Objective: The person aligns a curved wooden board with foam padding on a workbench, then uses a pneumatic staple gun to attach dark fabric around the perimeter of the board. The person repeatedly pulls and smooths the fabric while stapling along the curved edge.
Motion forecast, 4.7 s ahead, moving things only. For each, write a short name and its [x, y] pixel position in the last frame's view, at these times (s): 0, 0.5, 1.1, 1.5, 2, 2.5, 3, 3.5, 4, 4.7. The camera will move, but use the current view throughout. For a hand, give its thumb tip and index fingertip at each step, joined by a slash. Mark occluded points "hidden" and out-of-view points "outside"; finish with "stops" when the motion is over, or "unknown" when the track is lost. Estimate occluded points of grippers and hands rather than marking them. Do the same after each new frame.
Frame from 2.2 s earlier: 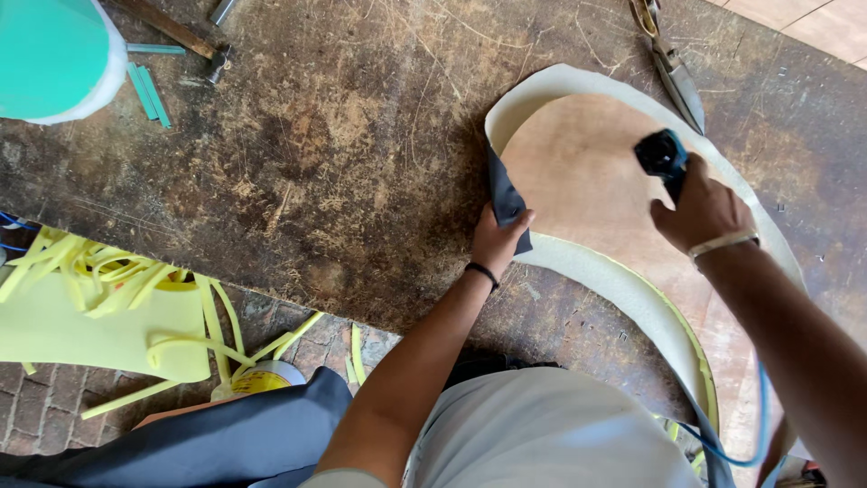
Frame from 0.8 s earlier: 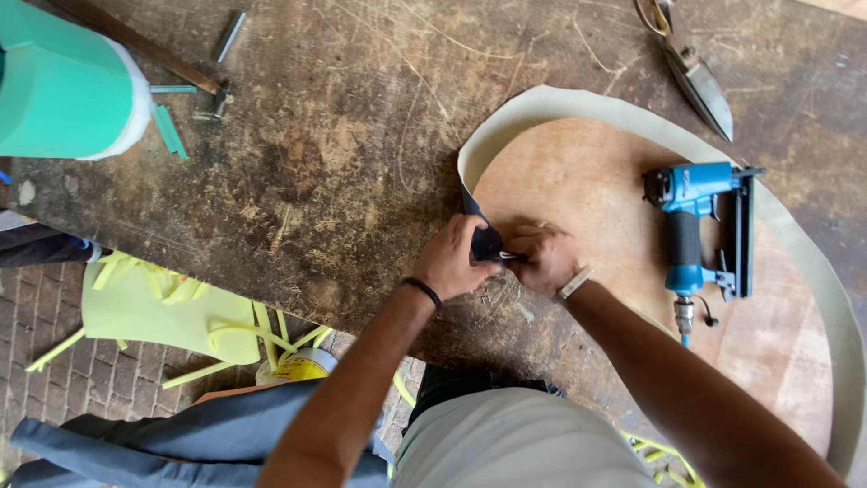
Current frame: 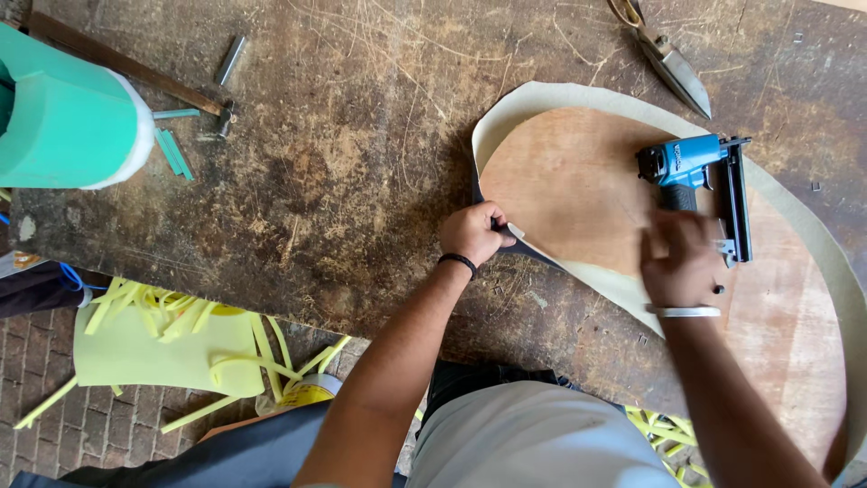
blue pneumatic staple gun: [692, 190] [686, 228] [543, 267] [540, 266] [677, 288] [731, 295] [717, 286] stops
curved wooden board with dark fabric cover: [671, 233] [683, 257] [690, 244] [685, 245] [693, 249] [699, 267] [670, 262] [671, 256] [662, 272] [680, 274]
left hand: [513, 238]/[503, 225] [516, 235]/[504, 227] [510, 226]/[500, 224] [505, 221]/[497, 222] [490, 166]/[465, 158] [487, 184]/[480, 195] [480, 209]/[476, 208] [494, 194]/[519, 215] [501, 232]/[513, 239] [535, 261]/[511, 234]
right hand: [633, 229]/[648, 209] [648, 254]/[670, 245] [539, 299]/[556, 291] [535, 294]/[552, 288] [651, 312]/[673, 298] [695, 330]/[733, 291] [553, 220]/[541, 246] [511, 220]/[521, 250] [503, 241]/[516, 266] [702, 332]/[744, 301]

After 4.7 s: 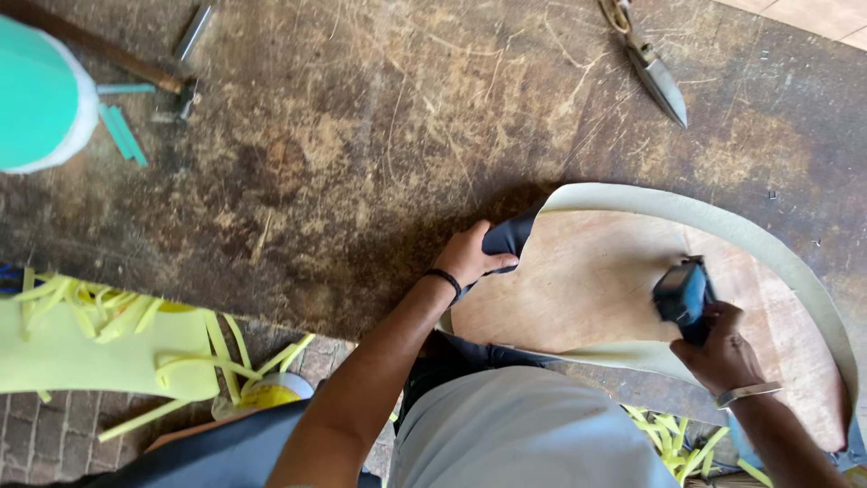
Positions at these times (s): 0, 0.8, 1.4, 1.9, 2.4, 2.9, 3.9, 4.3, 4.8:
blue pneumatic staple gun: [687, 301] [523, 273] [646, 261] [646, 261] [646, 261] [646, 261] [646, 261] [646, 261] [653, 250]
left hand: [518, 265]/[494, 237] [515, 284]/[494, 236] [441, 204]/[490, 219] [419, 195]/[489, 210] [473, 229]/[491, 245] [496, 247]/[494, 229] [502, 240]/[492, 205] [502, 241]/[497, 221] [508, 241]/[512, 219]
right hand: [671, 339]/[710, 311] [536, 293]/[549, 299] [576, 276]/[586, 263] [474, 235]/[478, 264] [488, 242]/[497, 269] [498, 251]/[503, 224] [501, 233]/[506, 219] [510, 221]/[530, 202] [628, 287]/[670, 254]

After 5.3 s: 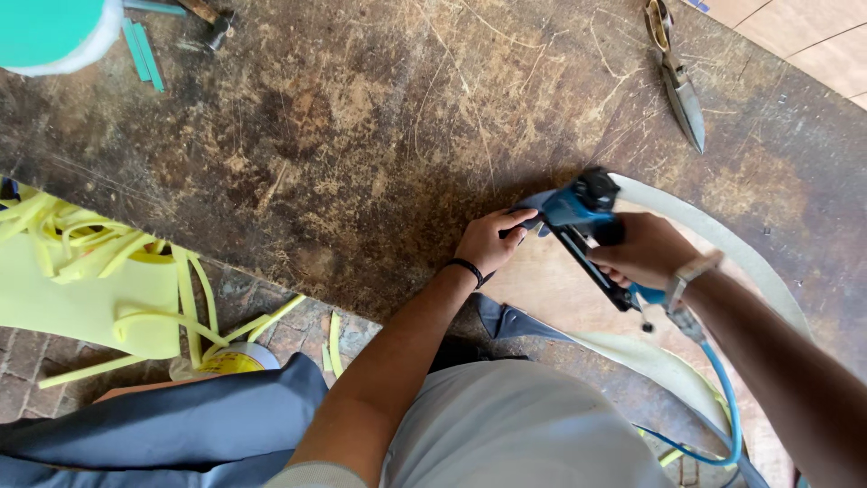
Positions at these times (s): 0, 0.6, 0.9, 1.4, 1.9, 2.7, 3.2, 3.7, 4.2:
blue pneumatic staple gun: [591, 228] [563, 215] [543, 223] [674, 240] [641, 250] [641, 250] [641, 250] [651, 237] [551, 200]
curved wooden board with dark fabric cover: [671, 301] [660, 297] [666, 296] [683, 290] [687, 276] [679, 277] [678, 276] [680, 271] [679, 282]
left hand: [526, 231]/[534, 211] [530, 232]/[529, 211] [537, 249]/[534, 218] [488, 198]/[519, 187] [492, 206]/[524, 232] [498, 214]/[512, 210] [512, 204]/[516, 208] [522, 202]/[521, 208] [530, 199]/[532, 212]
right hand: [598, 258]/[610, 262] [570, 244]/[585, 248] [558, 254]/[574, 250] [647, 274]/[689, 226] [495, 230]/[512, 261] [503, 214]/[524, 199] [524, 206]/[522, 211] [636, 273]/[683, 242] [577, 222]/[593, 207]

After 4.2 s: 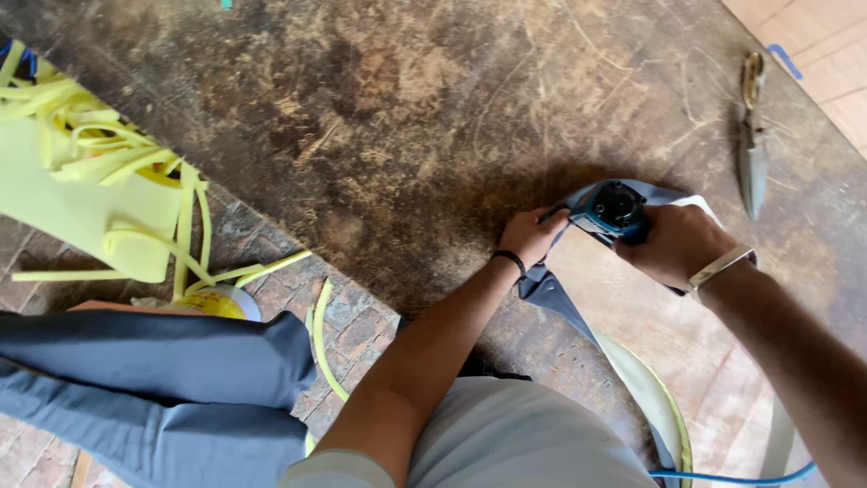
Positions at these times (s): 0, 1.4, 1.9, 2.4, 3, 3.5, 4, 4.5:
blue pneumatic staple gun: [616, 217] [648, 274] [615, 226] [570, 225] [562, 230] [567, 244] [620, 251] [594, 213]
left hand: [564, 211]/[559, 223] [549, 223]/[561, 211] [565, 232]/[555, 201] [571, 237]/[559, 199] [521, 211]/[554, 198] [519, 198]/[557, 201] [567, 214]/[562, 208] [573, 225]/[560, 204]
right hand: [616, 244]/[632, 234] [633, 299]/[658, 302] [616, 258]/[641, 253] [595, 253]/[608, 245] [596, 250]/[606, 243] [601, 264]/[613, 256] [632, 277]/[648, 267] [605, 238]/[628, 226]

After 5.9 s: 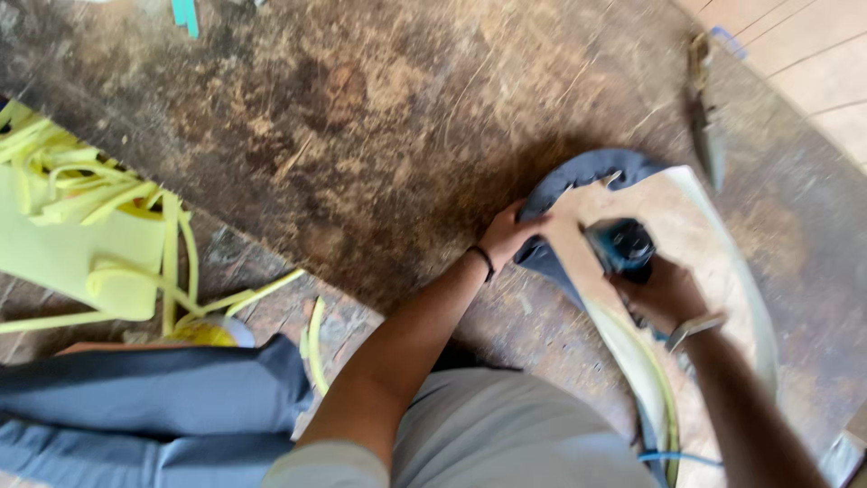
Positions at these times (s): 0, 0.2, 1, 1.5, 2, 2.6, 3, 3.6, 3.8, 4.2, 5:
blue pneumatic staple gun: [623, 253] [643, 303] [717, 467] [656, 415] [622, 319] [615, 294] [627, 244] [624, 223] [630, 228] [711, 364] [678, 375]
curved wooden board with dark fabric cover: [671, 291] [683, 295] [651, 291] [655, 325] [661, 316] [680, 291] [645, 282] [623, 282] [615, 281] [673, 284] [661, 298]
left hand: [544, 218]/[541, 207] [528, 225]/[527, 211] [429, 222]/[399, 185] [516, 187]/[473, 180] [570, 208]/[550, 203] [566, 225]/[577, 220] [567, 241]/[571, 220] [567, 236]/[568, 221] [567, 237]/[568, 223] [602, 237]/[603, 213] [655, 297]/[653, 297]
right hand: [611, 284]/[629, 282] [627, 331]/[643, 328] [690, 464]/[701, 485] [637, 414]/[640, 433] [611, 343]/[620, 346] [606, 319]/[617, 324] [624, 269]/[631, 270] [618, 247]/[634, 263] [619, 252]/[631, 260] [682, 365]/[692, 387] [666, 386]/[668, 402]

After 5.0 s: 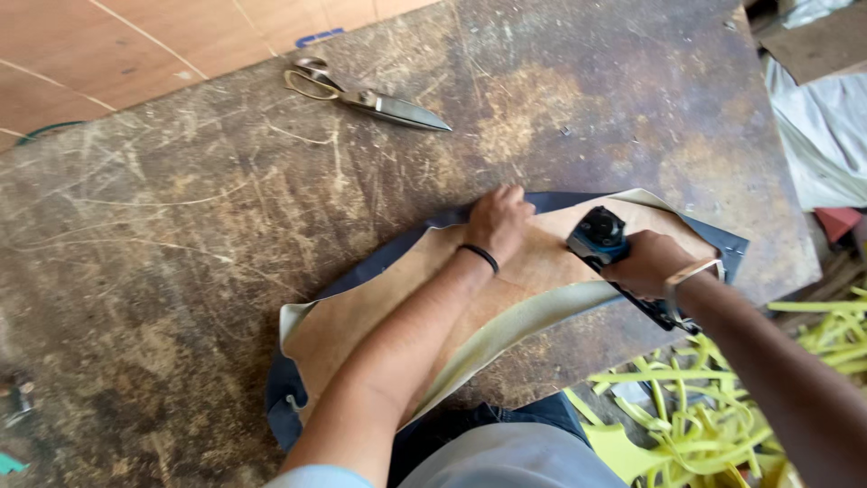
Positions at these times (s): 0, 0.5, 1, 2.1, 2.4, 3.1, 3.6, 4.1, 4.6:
blue pneumatic staple gun: [607, 247] [592, 200] [637, 189] [834, 268] [824, 252] [649, 219] [602, 240] [560, 187] [637, 123]
curved wooden board with dark fabric cover: [488, 258] [473, 267] [489, 272] [689, 268] [689, 268] [503, 252] [483, 257] [484, 255] [489, 260]
left hand: [526, 210]/[527, 209] [528, 236]/[528, 203] [527, 236]/[528, 202] [821, 348]/[784, 303] [820, 309]/[788, 280] [553, 178]/[541, 141] [502, 226]/[512, 204] [499, 222]/[488, 177] [499, 222]/[498, 176]
right hand: [605, 268]/[625, 274] [584, 221]/[602, 231] [622, 215]/[629, 220] [814, 271]/[798, 284] [792, 258]/[773, 250] [651, 250]/[645, 237] [612, 273]/[618, 272] [571, 216]/[579, 221] [633, 161]/[644, 147]

